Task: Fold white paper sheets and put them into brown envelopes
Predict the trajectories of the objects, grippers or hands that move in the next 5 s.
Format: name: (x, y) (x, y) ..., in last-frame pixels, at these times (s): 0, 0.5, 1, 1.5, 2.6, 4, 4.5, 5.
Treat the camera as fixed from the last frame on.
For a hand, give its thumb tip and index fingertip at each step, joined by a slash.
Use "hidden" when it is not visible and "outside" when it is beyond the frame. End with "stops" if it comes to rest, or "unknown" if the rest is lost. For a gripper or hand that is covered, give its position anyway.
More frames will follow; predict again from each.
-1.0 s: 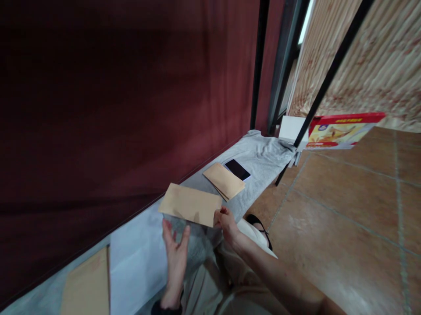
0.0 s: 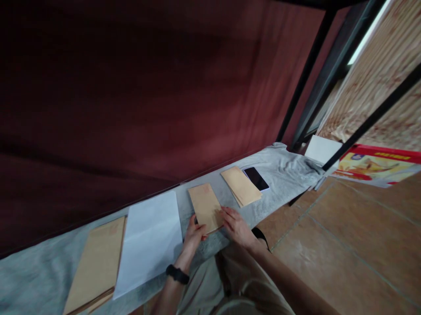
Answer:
left hand: (208, 227)/(200, 215) (218, 196)/(215, 186) (215, 207)/(217, 196) (217, 239)/(218, 226) (209, 233)/(213, 232) (220, 244)/(218, 227) (219, 245)/(220, 228) (219, 202)/(220, 193)
right hand: (225, 223)/(219, 214) (222, 227)/(215, 218) (223, 226)/(214, 219) (223, 227)/(217, 221) (225, 225)/(221, 224) (229, 237)/(221, 225) (219, 240)/(212, 227) (223, 239)/(214, 228)

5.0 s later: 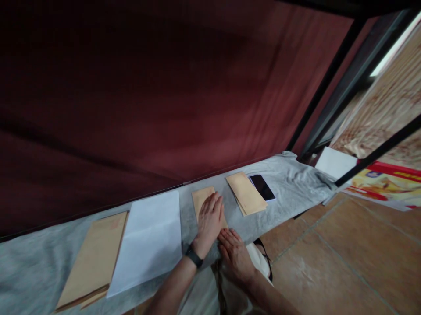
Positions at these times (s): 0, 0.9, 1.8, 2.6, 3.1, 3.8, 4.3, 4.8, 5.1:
left hand: (223, 209)/(225, 199) (218, 200)/(216, 190) (214, 244)/(213, 227) (205, 234)/(195, 222) (221, 229)/(215, 217) (216, 229)/(211, 234) (206, 225)/(209, 224) (218, 200)/(216, 190) (218, 202)/(217, 192)
right hand: (223, 248)/(215, 235) (222, 246)/(215, 233) (216, 248)/(215, 231) (218, 245)/(218, 230) (225, 232)/(221, 222) (225, 236)/(221, 238) (224, 246)/(217, 233) stops

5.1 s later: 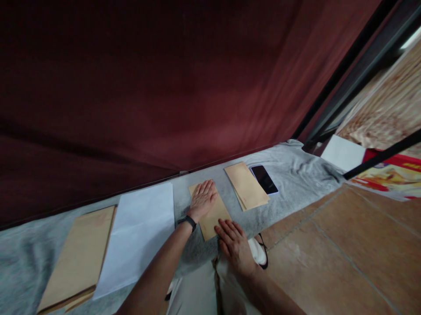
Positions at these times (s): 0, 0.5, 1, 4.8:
left hand: (215, 196)/(214, 185) (220, 224)/(225, 209) (225, 253)/(225, 232) (224, 264)/(228, 242)

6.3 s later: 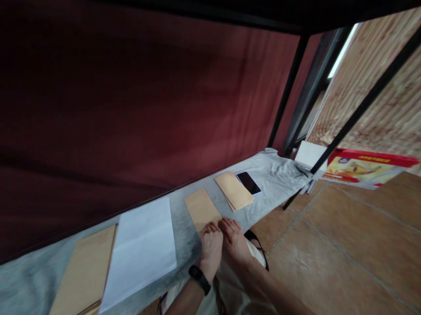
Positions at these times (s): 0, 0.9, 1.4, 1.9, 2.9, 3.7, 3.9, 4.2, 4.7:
brown envelope: (204, 214) (195, 206) (204, 214) (204, 214) (204, 213) (204, 216) (205, 216) (205, 217) (204, 213)
left hand: (211, 233)/(213, 228) (197, 217)/(201, 218) (206, 232)/(206, 234) (203, 235)/(211, 236) (224, 250)/(213, 231) (213, 214)/(213, 202) (210, 205)/(209, 195) (208, 202)/(208, 193) (212, 223)/(215, 209)
right hand: (226, 234)/(219, 223) (221, 220)/(219, 216) (216, 224)/(217, 220) (219, 243)/(210, 231) stops

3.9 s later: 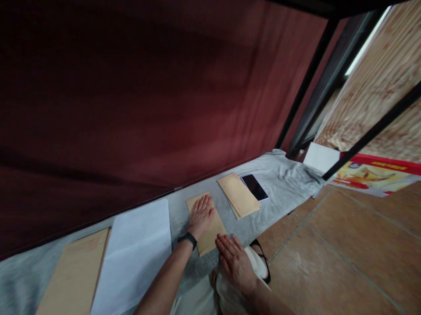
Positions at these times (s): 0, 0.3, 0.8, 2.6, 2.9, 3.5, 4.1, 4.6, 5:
brown envelope: (207, 223) (206, 224) (206, 220) (207, 221) (206, 221) (220, 213) (214, 224) (211, 211) (207, 218)
left hand: (212, 211)/(212, 199) (210, 207)/(210, 196) (214, 231)/(218, 216) (212, 245)/(207, 243) (214, 247)/(208, 244) (228, 249)/(224, 245) (225, 254)/(220, 248) (207, 233)/(208, 234) (210, 240)/(204, 229)
right hand: (224, 257)/(215, 242) (223, 257)/(215, 241) (223, 257)/(215, 242) (225, 257)/(220, 242) (221, 255)/(217, 239) (235, 231)/(227, 233) (235, 237)/(228, 238) (227, 236)/(220, 225) (219, 256)/(209, 242)

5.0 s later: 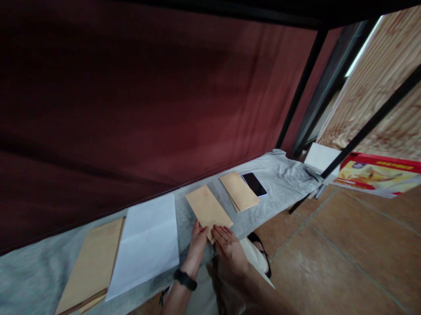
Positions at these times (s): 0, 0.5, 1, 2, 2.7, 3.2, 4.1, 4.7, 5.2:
left hand: (211, 229)/(206, 219) (207, 224)/(202, 216) (208, 220)/(208, 212) (217, 199)/(211, 190) (212, 215)/(210, 203) (220, 243)/(218, 226) (215, 250)/(210, 232) (207, 238)/(204, 226) (210, 231)/(207, 229)
right hand: (219, 243)/(211, 231) (223, 243)/(215, 231) (224, 242)/(216, 231) (225, 242)/(216, 229) (225, 241)/(216, 230) (224, 242)/(217, 229) (222, 245)/(215, 232) (227, 241)/(220, 229) (223, 241)/(219, 229)

